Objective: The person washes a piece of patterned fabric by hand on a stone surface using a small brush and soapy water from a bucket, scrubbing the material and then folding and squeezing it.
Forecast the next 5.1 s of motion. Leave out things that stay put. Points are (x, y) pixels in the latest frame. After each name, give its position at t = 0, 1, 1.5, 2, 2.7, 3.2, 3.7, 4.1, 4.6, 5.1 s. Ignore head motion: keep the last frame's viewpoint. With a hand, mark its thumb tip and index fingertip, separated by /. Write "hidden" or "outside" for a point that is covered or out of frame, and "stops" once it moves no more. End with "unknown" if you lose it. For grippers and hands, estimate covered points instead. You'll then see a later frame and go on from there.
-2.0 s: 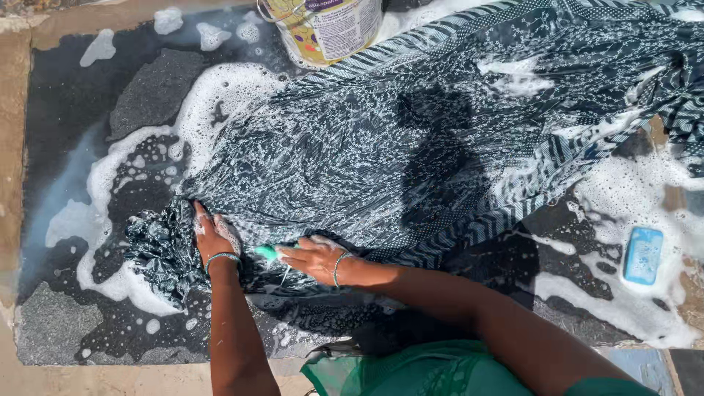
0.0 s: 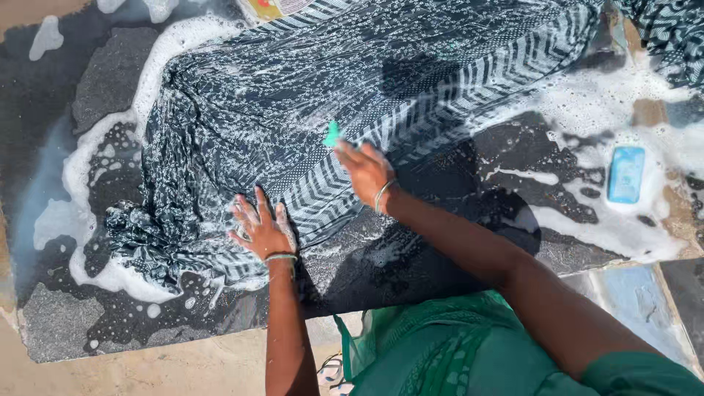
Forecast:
dark blue and white patterned fabric: (330, 126) (358, 112) (374, 84) (370, 84) (369, 104) (365, 109) (365, 107) (362, 109) (358, 117) (365, 119)
small green scrub brush: (332, 135) (548, 28) (471, 93) (637, 64) (638, 46) (648, 54) (319, 173) (367, 139) (417, 103) (599, 52)
left hand: (273, 210)/(253, 194) (255, 200)/(243, 203) (273, 190)/(278, 180) (336, 179)/(323, 168) (311, 195)/(304, 199) (337, 179)/(328, 159) (288, 167)/(275, 146) (281, 172)/(267, 152) (276, 172)/(261, 153) (262, 181)/(246, 162)
right hand: (368, 175)/(356, 164) (556, 59)/(549, 40) (499, 108)/(492, 98) (612, 95)/(613, 88) (621, 82)/(617, 74) (644, 67)/(669, 46) (361, 179)/(347, 164) (377, 169)/(378, 155) (427, 141)/(418, 121) (546, 85)/(543, 68)

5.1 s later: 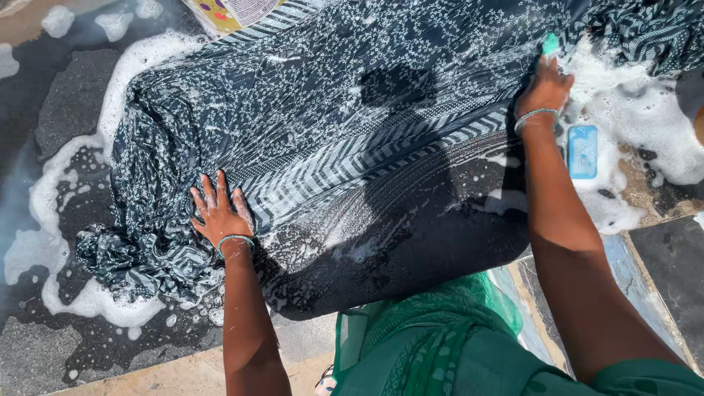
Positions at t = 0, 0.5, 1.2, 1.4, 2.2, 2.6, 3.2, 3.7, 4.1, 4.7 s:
dark blue and white patterned fabric: (336, 121) (340, 118) (352, 107) (353, 106) (344, 108) (345, 126) (362, 143) (375, 125) (383, 128) (407, 132)
small green scrub brush: (550, 46) (557, 35) (546, 4) (529, 41) (548, 5) (316, 74) (320, 46) (517, 25) (254, 150) (333, 104)
left hand: (235, 188)/(217, 170) (225, 200)/(205, 182) (257, 171)/(233, 152) (266, 159)/(257, 163) (226, 195)/(217, 192) (216, 208)/(208, 199) (217, 187)/(208, 190) (262, 176)/(258, 171) (257, 162)/(255, 157) (316, 152)/(314, 137)
right hand: (506, 80)/(501, 64) (521, 71)/(519, 52) (532, 36)/(534, 17) (529, 68)/(536, 65) (515, 31)/(509, 17) (368, 101)/(354, 84) (362, 68)/(345, 54) (519, 42)/(521, 43) (291, 177)/(266, 161) (374, 119)/(370, 110)

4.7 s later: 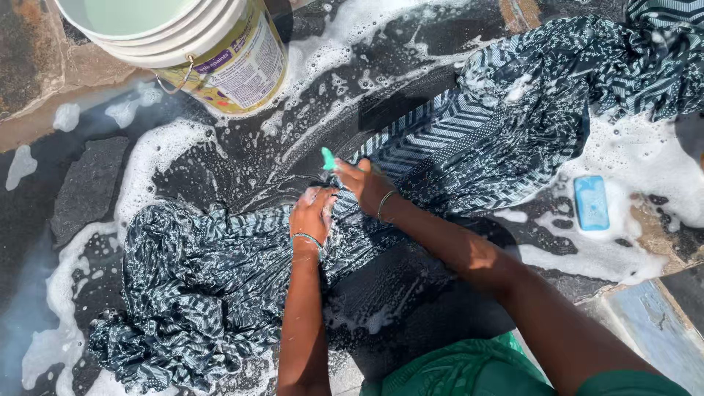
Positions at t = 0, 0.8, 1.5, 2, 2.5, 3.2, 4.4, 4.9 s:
dark blue and white patterned fabric: (401, 181) (381, 194) (374, 184) (369, 188) (348, 207) (393, 201) (340, 210) (342, 210)
small green scrub brush: (329, 161) (454, 90) (516, 72) (460, 97) (337, 174) (537, 71) (528, 60) (542, 59)
left hand: (317, 210)/(314, 195) (254, 252)/(245, 229) (245, 275)/(228, 251) (241, 266)/(227, 249) (220, 293)/(198, 286) (400, 221)/(398, 206) (266, 242)/(256, 235) (265, 267)/(252, 250)
right hand: (370, 171)/(365, 162) (468, 125)/(451, 108) (516, 104)/(512, 80) (477, 132)/(465, 111) (377, 190)/(361, 180) (524, 92)/(523, 77) (524, 96)/(522, 69) (553, 82)/(543, 62)

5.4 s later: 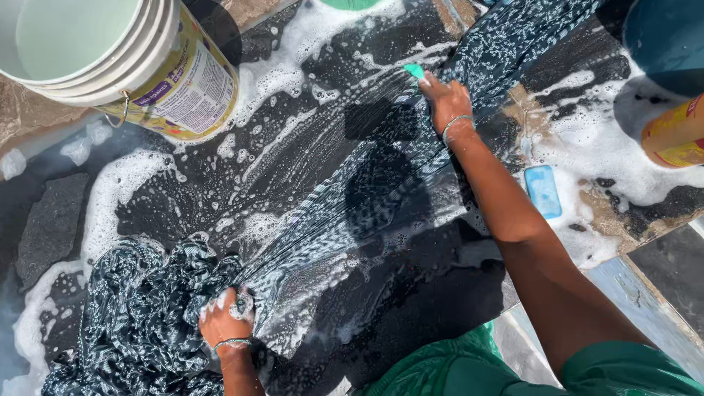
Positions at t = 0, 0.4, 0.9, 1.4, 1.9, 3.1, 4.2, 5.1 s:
dark blue and white patterned fabric: (303, 236) (273, 245) (269, 246) (302, 210) (281, 220) (289, 235) (202, 257) (270, 202)
small green scrub brush: (415, 73) (316, 177) (330, 156) (435, 73) (352, 102) (307, 202) hidden hidden
left hand: (248, 292)/(237, 300) (338, 240)/(330, 209) (343, 236)/(329, 195) (306, 229)/(277, 197) (253, 253)/(217, 239) (362, 242)/(345, 227) (255, 219)/(233, 216) (261, 203)/(252, 196)
right hand: (438, 99)/(423, 87) (361, 186)/(339, 174) (355, 169)/(345, 159) (438, 112)/(428, 88) (360, 130)/(351, 110) (334, 211)/(313, 209) (269, 194)/(267, 182) (285, 185)/(277, 158)

